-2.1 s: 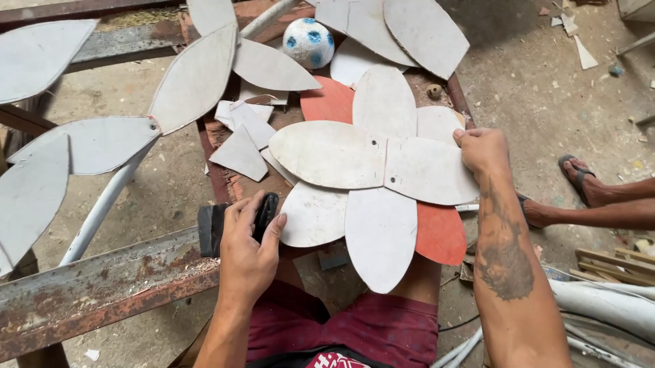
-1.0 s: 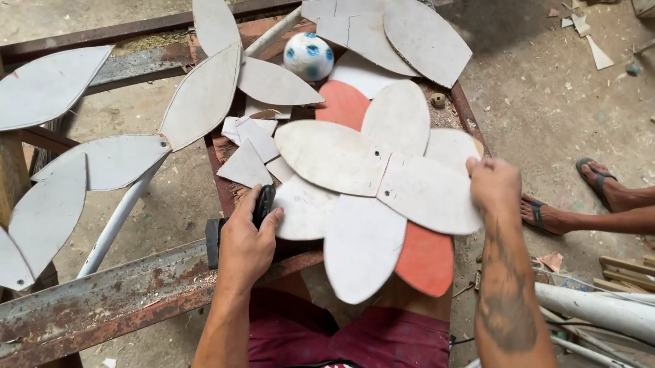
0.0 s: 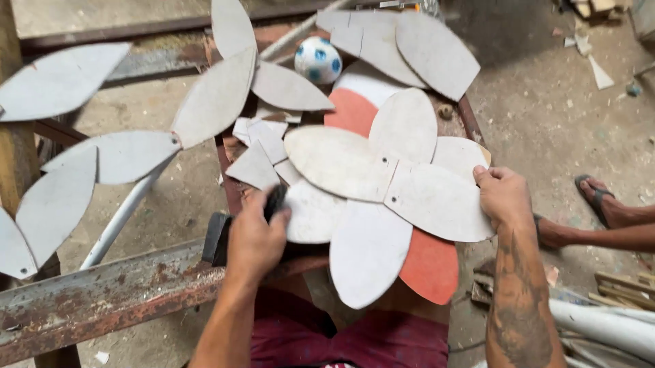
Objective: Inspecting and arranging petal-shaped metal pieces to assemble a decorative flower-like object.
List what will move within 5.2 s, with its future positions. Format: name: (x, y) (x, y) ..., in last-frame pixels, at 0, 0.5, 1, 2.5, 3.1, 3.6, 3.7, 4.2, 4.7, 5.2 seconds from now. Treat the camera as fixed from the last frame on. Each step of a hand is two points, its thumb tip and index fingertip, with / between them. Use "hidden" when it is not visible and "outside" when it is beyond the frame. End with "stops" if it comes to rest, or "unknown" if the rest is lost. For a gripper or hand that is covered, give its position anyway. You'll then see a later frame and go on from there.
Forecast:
black-handled screwdriver: (274, 201) (296, 229) (290, 215) (281, 193) (277, 199) (304, 241) (293, 231) (275, 230) (279, 230) (280, 227)
left hand: (287, 212)/(277, 187) (309, 238)/(300, 223) (298, 230)/(291, 210) (292, 207)/(278, 190) (287, 211)/(281, 199) (317, 255)/(309, 237) (306, 241)/(295, 219) (289, 236)/(277, 213) stops
right hand: (481, 170)/(483, 174) (466, 139)/(466, 147) (472, 145)/(473, 151) (438, 221)/(435, 242) (443, 227)/(437, 242) (460, 208)/(454, 218) (454, 218)/(447, 236) (473, 216)/(493, 200) (405, 166)/(409, 164) (411, 165)/(398, 161)

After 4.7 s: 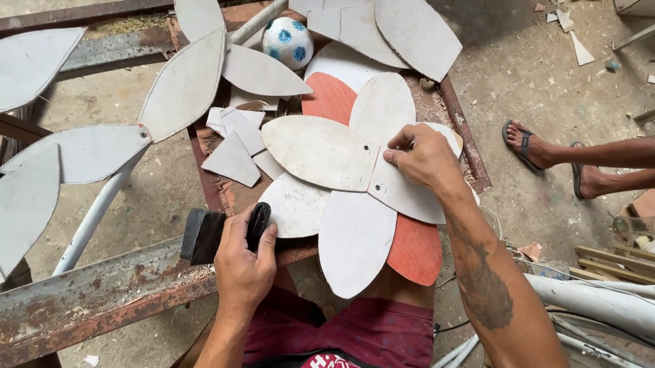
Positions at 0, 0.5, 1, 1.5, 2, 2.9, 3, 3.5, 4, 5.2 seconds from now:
black-handled screwdriver: (258, 223) (259, 220) (252, 223) (346, 147) (405, 165) (418, 108) (409, 114) (407, 119) (426, 133) hidden
left hand: (269, 227)/(258, 206) (271, 225)/(258, 204) (267, 228)/(255, 208) (359, 156)/(341, 129) (417, 161)/(404, 122) (423, 123)/(438, 78) (416, 130)/(422, 89) (416, 135)/(422, 99) (433, 139)/(440, 112) (445, 145)/(438, 155)
right hand: (386, 154)/(391, 151) (393, 152)/(380, 149) (395, 153)/(392, 138) (416, 216)/(417, 204) (422, 236)/(431, 202) (400, 154)/(391, 149) (394, 158)/(386, 156) (393, 161)/(384, 160) (403, 170)/(396, 172) (426, 226)/(427, 257)

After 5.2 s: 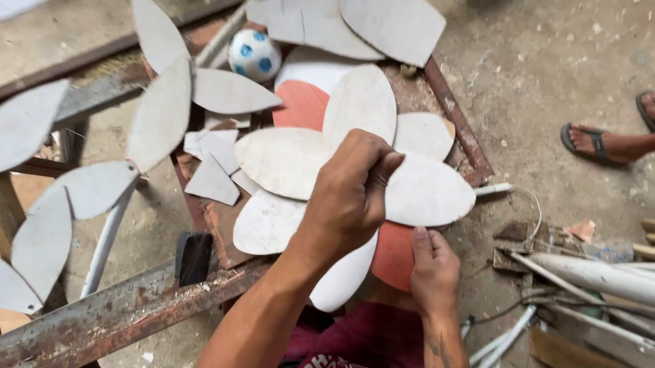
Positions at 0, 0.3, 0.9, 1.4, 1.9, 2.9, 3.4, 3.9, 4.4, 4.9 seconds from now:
black-handled screwdriver: hidden hidden hidden hidden hidden hidden hidden hidden (360, 190) (222, 164)
left hand: (392, 158)/(387, 169) (394, 143)/(391, 163) (398, 142)/(394, 162) (399, 134)/(393, 142) (398, 140)/(362, 170) (395, 138)/(387, 178) (384, 129)/(390, 148) (439, 140)/(421, 164) (370, 119)/(366, 170) (87, 137)/(167, 142)
right hand: (420, 228)/(423, 261) (422, 220)/(431, 258) (421, 217)/(429, 258) (421, 216)/(422, 256) (420, 215)/(427, 257) (425, 215)/(421, 258) (423, 215)/(419, 257) (420, 215)/(414, 245) (423, 214)/(414, 245) outside

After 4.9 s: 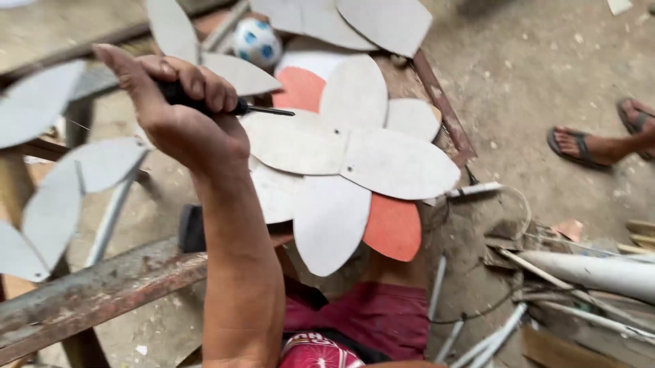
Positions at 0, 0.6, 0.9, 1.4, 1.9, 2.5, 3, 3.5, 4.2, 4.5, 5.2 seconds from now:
white and red petal flower assembly: (344, 158) (344, 158) (342, 151) (345, 148) (343, 154) (340, 151) (338, 151) (332, 153) (340, 149) (336, 155) (331, 151)
black-handled screwdriver: (220, 103) (123, 187) (135, 162) (178, 111) (197, 112) (208, 102) stops
left hand: (104, 58)/(171, 79) (159, 143)/(141, 120) (176, 153)/(149, 118) (205, 99)/(191, 77) (221, 112)/(217, 101) (256, 183)/(247, 164) (265, 174)/(249, 150) (264, 174)/(252, 154) (284, 184)/(268, 160) (260, 165)/(250, 151) (256, 160)/(244, 140)
right hand: outside/(644, 251) (419, 222)/(435, 208) (405, 211)/(406, 201) (411, 209)/(402, 223) (408, 215)/(399, 223) (401, 201)/(395, 202) (403, 201)/(403, 219) (396, 205)/(388, 219) (414, 190)/(406, 196) (396, 215)/(386, 220) (375, 216)/(364, 222)

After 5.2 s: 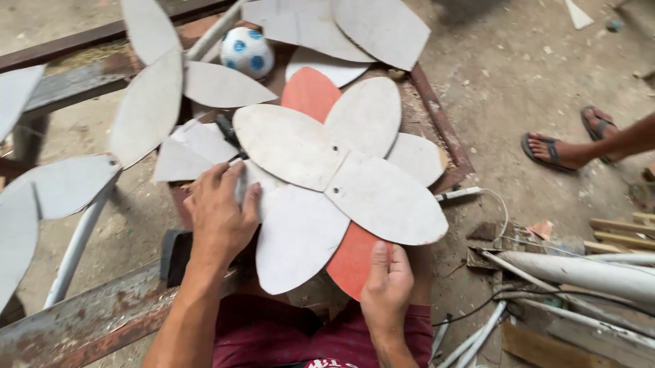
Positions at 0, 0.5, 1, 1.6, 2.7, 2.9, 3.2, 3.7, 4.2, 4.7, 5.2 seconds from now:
white and red petal flower assembly: (336, 177) (346, 178) (354, 171) (342, 179) (354, 174) (345, 180) (354, 174) (340, 184) (358, 170) (344, 177) (345, 177)
black-handled screwdriver: (228, 133) (228, 133) (228, 133) (228, 133) (228, 133) (228, 133) (228, 133) (228, 133) (228, 133) (228, 133) (221, 146)
left hand: (255, 186)/(241, 164) (283, 222)/(260, 193) (328, 273)/(292, 234) (270, 251)/(247, 206) (307, 272)/(288, 240) (266, 240)/(255, 212) (307, 265)/(286, 234) (258, 215)/(241, 190) (323, 270)/(285, 230) (261, 198)/(243, 175) (221, 150)/(230, 138)
right hand: (382, 244)/(370, 250) (412, 225)/(410, 244) (437, 183)/(429, 194) (408, 231)/(401, 246) (436, 192)/(427, 197) (408, 233)/(399, 234) (437, 190)/(432, 202) (396, 245)/(388, 259) (439, 181)/(437, 198) (399, 238)/(392, 254) (399, 235)/(391, 256)

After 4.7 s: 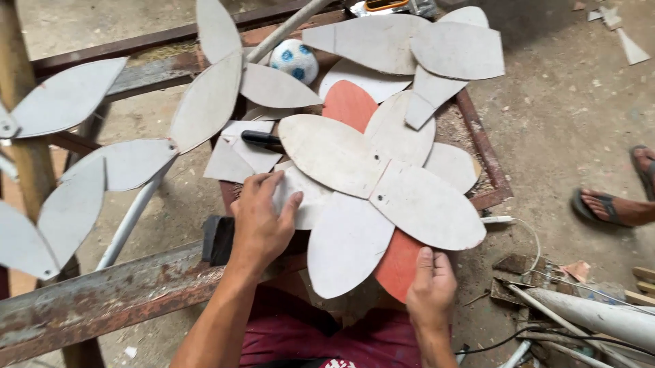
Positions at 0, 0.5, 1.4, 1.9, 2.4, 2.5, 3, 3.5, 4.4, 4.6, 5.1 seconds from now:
white and red petal flower assembly: (378, 185) (377, 185) (381, 185) (385, 181) (381, 184) (378, 184) (391, 179) (388, 178) (382, 186) stops
black-handled screwdriver: (265, 141) (270, 142) (291, 224) (318, 255) (288, 210) (284, 199) (329, 241) (290, 208) (263, 237) (273, 238) (272, 240)
left hand: (297, 195)/(282, 172) (265, 146)/(273, 137) (284, 231)/(274, 197) (301, 265)/(299, 244) (293, 229)/(269, 202) (281, 214)/(260, 182) (331, 260)/(305, 248) (290, 232)/(291, 217) (283, 235)/(274, 216) stops
right hand: (426, 252)/(417, 267) (426, 248)/(416, 269) (429, 240)/(435, 219) (456, 213)/(454, 223) (424, 246)/(428, 232) (417, 251)/(414, 243) (466, 203)/(456, 199) (456, 221)/(452, 217) (440, 221)/(452, 208) (396, 199)/(396, 189) (389, 195)/(395, 194)

